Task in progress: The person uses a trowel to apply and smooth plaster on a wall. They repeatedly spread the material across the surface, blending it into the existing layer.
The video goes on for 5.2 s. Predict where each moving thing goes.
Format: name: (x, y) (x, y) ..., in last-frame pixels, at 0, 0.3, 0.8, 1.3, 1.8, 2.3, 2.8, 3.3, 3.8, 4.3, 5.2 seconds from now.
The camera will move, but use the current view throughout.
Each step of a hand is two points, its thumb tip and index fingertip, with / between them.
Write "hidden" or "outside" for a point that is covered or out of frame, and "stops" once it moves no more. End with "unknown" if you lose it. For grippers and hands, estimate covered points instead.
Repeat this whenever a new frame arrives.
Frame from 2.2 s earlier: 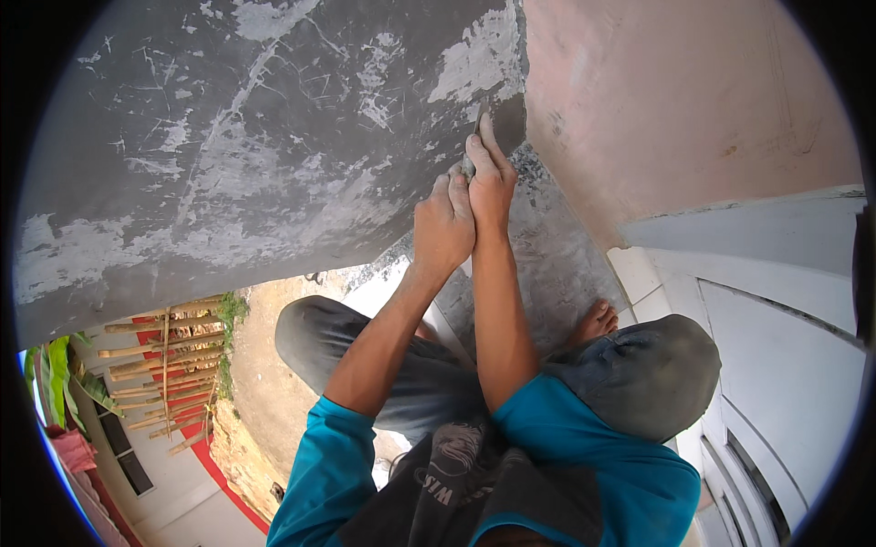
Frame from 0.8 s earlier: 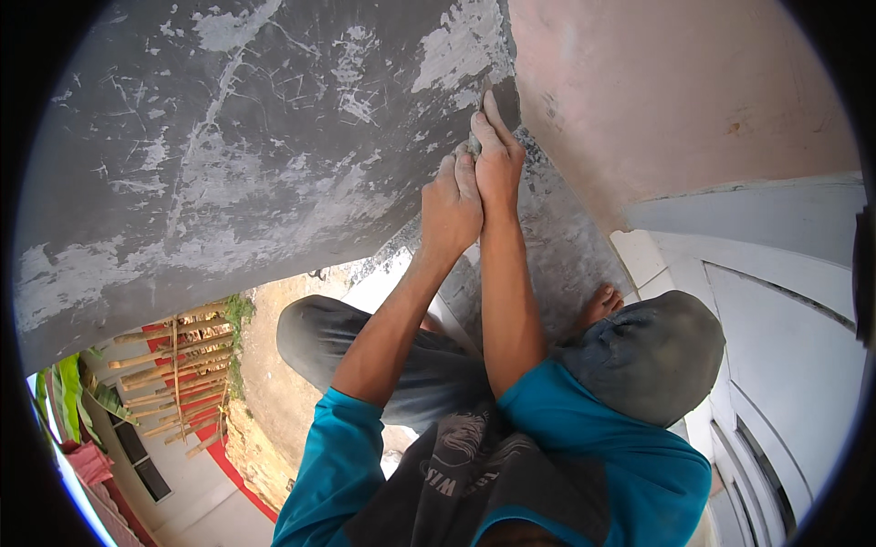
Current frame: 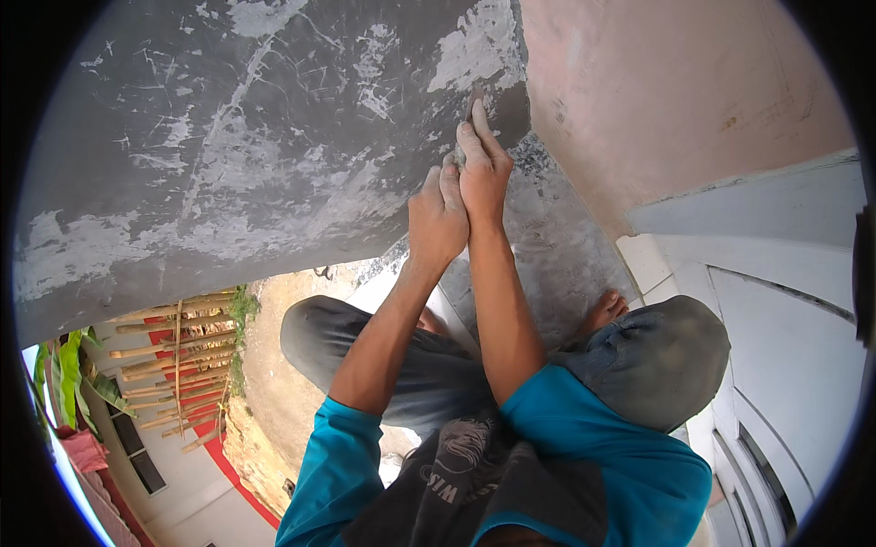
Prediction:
small metal trowel: (465, 131) (462, 133) (464, 130) (470, 126) (470, 127) (468, 130) (467, 134) (480, 126) (487, 119) (480, 118) (488, 117)
left hand: (448, 166)/(456, 164) (448, 169)/(455, 165) (448, 166)/(458, 176) (449, 169)/(457, 169) (450, 170)/(457, 170) (453, 167)/(460, 168) (454, 168)/(461, 168) (461, 162)/(467, 164) (461, 159)/(469, 170) (464, 158)/(470, 165) (473, 155)/(476, 160)
right hand: (467, 125)/(474, 102) (464, 129)/(470, 107) (466, 127)/(476, 102) (469, 126)/(479, 98) (465, 132)/(472, 111) (474, 130)/(481, 106) (472, 130)/(479, 108) (482, 124)/(488, 105) (486, 118)/(492, 97) stops

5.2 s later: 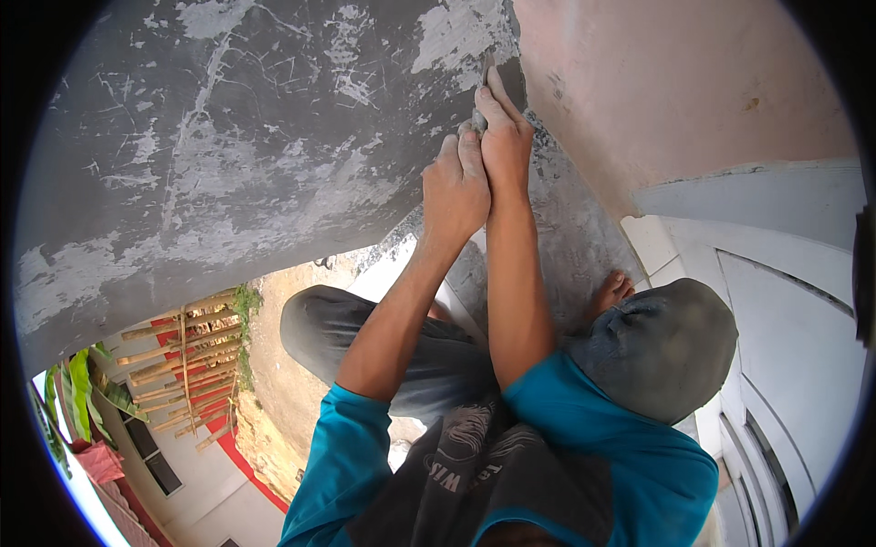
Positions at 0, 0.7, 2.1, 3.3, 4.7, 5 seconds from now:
small metal trowel: (480, 96) (465, 101) (481, 93) (472, 98) (501, 85) (503, 89)
left hand: (466, 136)/(470, 142) (452, 141)/(457, 142) (460, 134)/(465, 140) (459, 132)/(464, 141) (482, 118)/(479, 119) (486, 119)/(483, 124)
right hand: (478, 94)/(486, 71) (473, 95)/(478, 70) (480, 91)/(484, 67) (480, 90)/(485, 68) (498, 79)/(500, 61) (503, 77)/(505, 63)

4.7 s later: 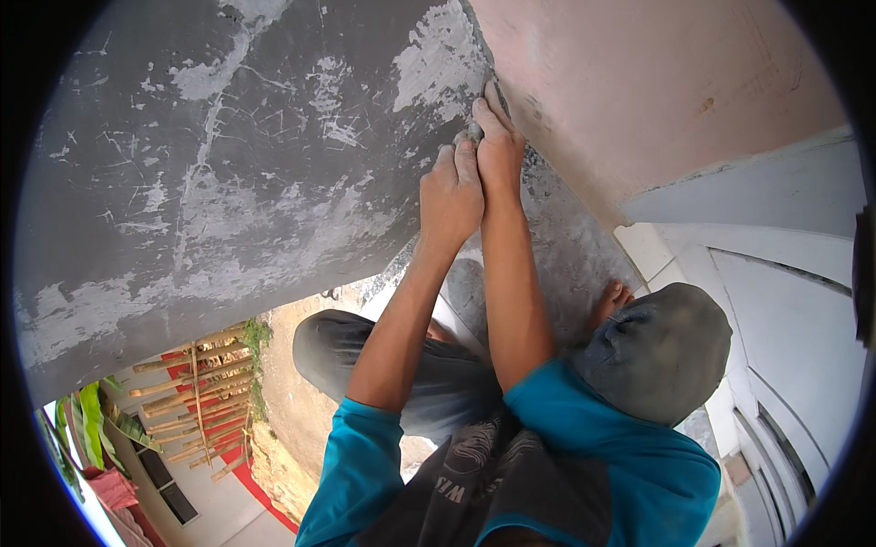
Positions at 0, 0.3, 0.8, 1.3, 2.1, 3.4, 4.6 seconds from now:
small metal trowel: (482, 112) (484, 115) (459, 88) (481, 116) (512, 109) (509, 159) (421, 144)
left hand: (466, 147)/(464, 147) (470, 147)/(470, 151) (456, 151)/(468, 154) (470, 156)/(474, 167) (510, 181)/(503, 172) (475, 179)/(466, 168) (421, 204)/(403, 192)
right hand: (478, 107)/(479, 88) (483, 104)/(485, 89) (448, 113)/(461, 80) (467, 125)/(484, 90) (513, 111)/(513, 113) (516, 136)/(508, 147) (397, 146)/(433, 112)

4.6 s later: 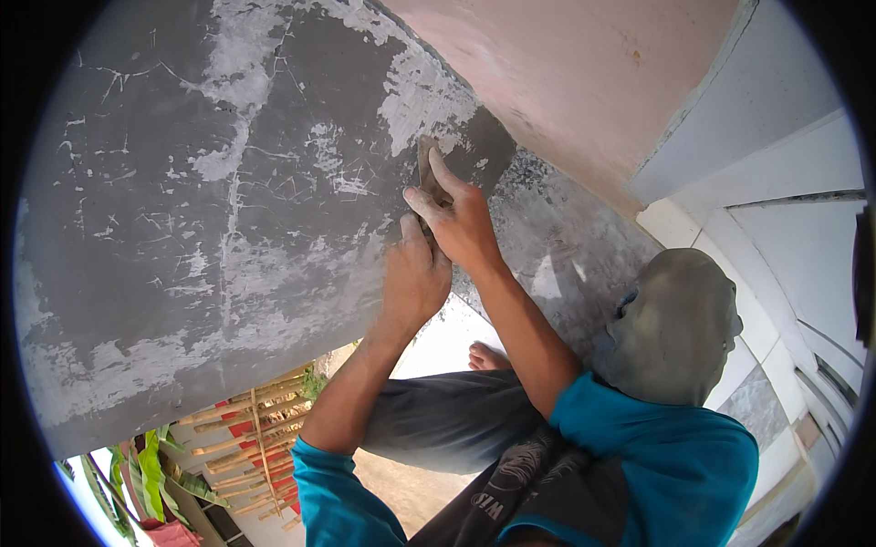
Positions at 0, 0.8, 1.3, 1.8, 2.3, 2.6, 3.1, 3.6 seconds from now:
right hand: (407, 187)/(433, 148) (413, 180)/(430, 143) (417, 181)/(430, 149) (416, 175)/(432, 138) (419, 168)/(436, 136) (416, 175)/(431, 142) (416, 174)/(430, 140) (413, 181)/(428, 148)

